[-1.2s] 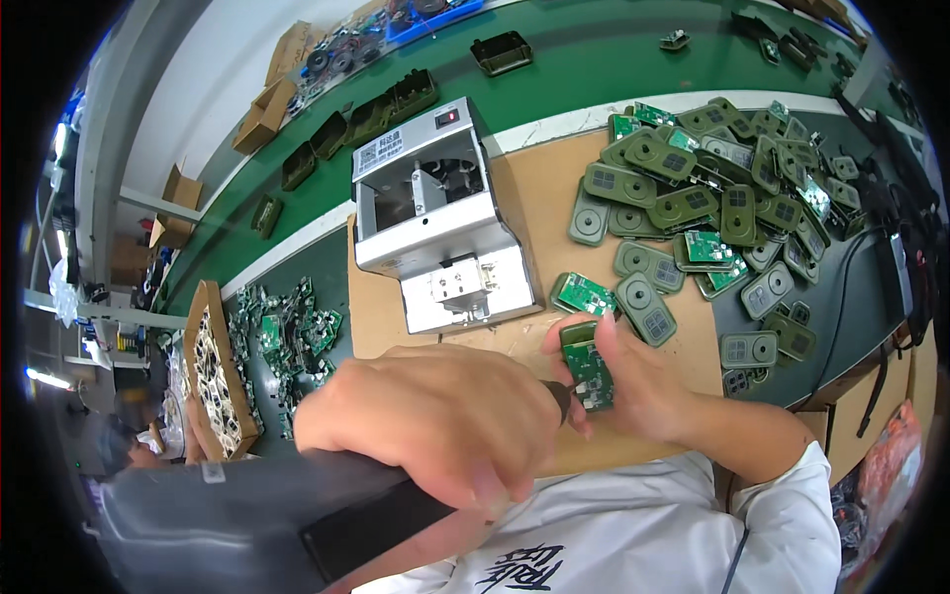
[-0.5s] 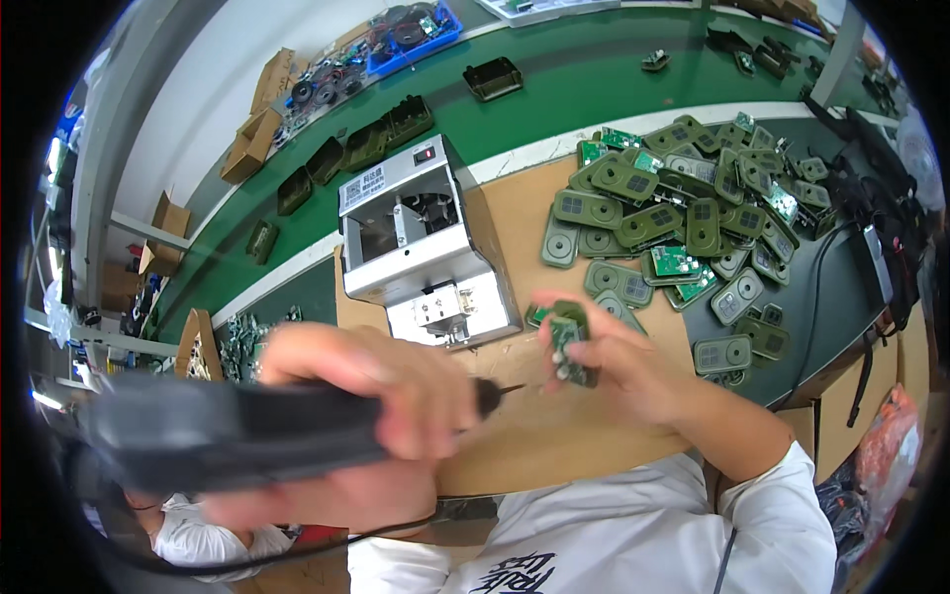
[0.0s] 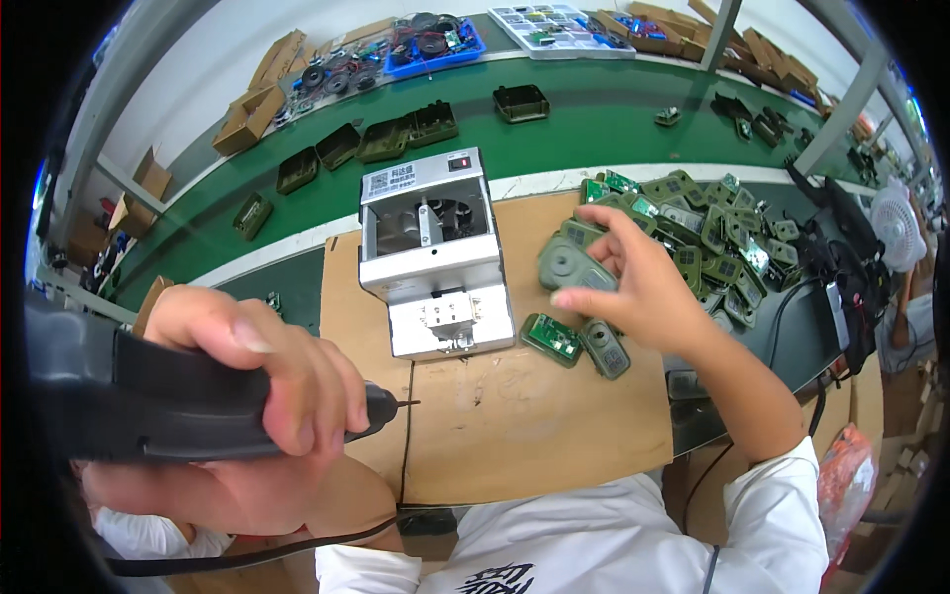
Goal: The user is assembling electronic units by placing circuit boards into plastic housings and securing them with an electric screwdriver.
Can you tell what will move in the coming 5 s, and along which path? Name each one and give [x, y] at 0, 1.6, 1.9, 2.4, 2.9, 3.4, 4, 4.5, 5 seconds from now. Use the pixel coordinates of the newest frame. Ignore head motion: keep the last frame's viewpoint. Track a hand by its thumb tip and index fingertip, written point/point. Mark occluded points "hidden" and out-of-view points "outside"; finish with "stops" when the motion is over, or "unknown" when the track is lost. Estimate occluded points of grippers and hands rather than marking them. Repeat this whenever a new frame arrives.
black electric screwdriver: [200, 401] [201, 329] [170, 232] stops
olive housing with fitted circuit board: [576, 272] [666, 144] stops
olive plastic housing: [717, 332] [717, 332] [728, 338] [655, 346] [531, 378] [575, 338] [579, 337] [587, 373] [563, 397]
green circuit board: hidden hidden hidden hidden [444, 383] [575, 389] [545, 370] [566, 389] [563, 406]
left hand: [100, 492]/[222, 320] [127, 380]/[147, 231] [164, 346]/[157, 301] [279, 413]/[276, 402] [415, 405]/[417, 390] [542, 395]/[547, 379] [520, 382]/[519, 362] [542, 410]/[531, 379] [546, 418]/[544, 379]
right hand: [561, 303]/[583, 219] [711, 358]/[731, 316] [714, 342]/[725, 317] [686, 320]/[663, 306] [548, 350]/[526, 338] [592, 334]/[562, 309] [608, 349]/[582, 301] [576, 400]/[568, 349] [572, 428]/[567, 386]

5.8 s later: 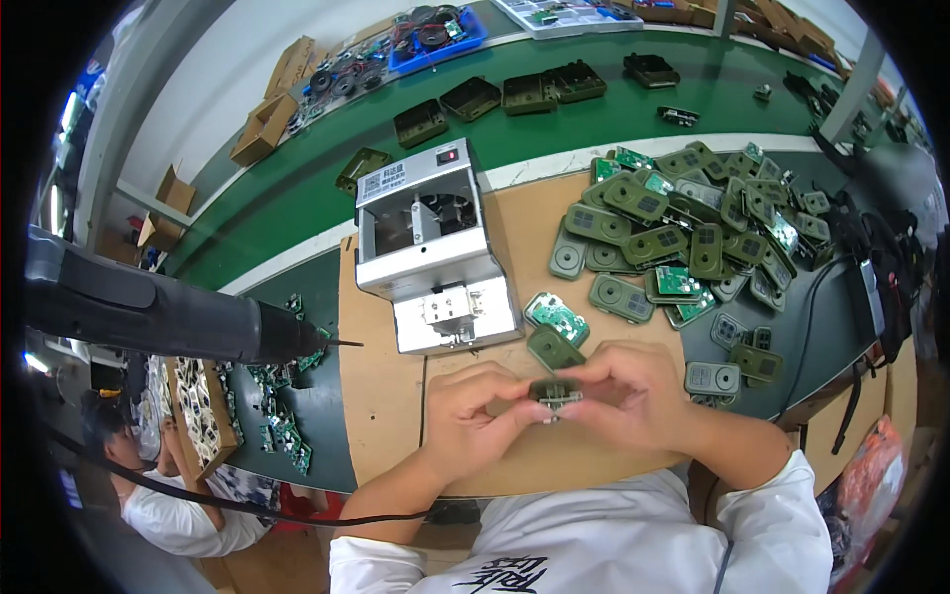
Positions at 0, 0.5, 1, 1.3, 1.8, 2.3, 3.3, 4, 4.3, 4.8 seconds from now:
black electric screwdriver: [171, 312] [169, 250] [338, 277] [309, 508] [372, 497] [429, 501] [192, 410] [173, 421] [207, 363] [177, 332]
olive plastic housing: [555, 394] [621, 355] [588, 389] [580, 394] [603, 376] [621, 376] [561, 268] [510, 134] stops
green circuit board: [557, 401] [626, 358] [590, 393] [582, 398] [604, 380] [621, 380] hidden [510, 134] stops
left hand: [542, 409]/[534, 391] [87, 306]/[165, 144] [246, 360]/[415, 279] outside/[413, 476] [510, 542]/[523, 446] [576, 518]/[559, 460] [127, 528]/[183, 326] [119, 530]/[154, 326] [127, 415]/[178, 274] [150, 388]/[168, 282]
right hand: [569, 409]/[574, 382] [633, 295]/[600, 303] [608, 310]/[552, 356] [601, 320]/[535, 377] [610, 319]/[537, 383] [611, 330]/[548, 382] [589, 261]/[587, 241] [535, 184]/[548, 160] [734, 395]/[736, 369] [734, 380]/[730, 359]

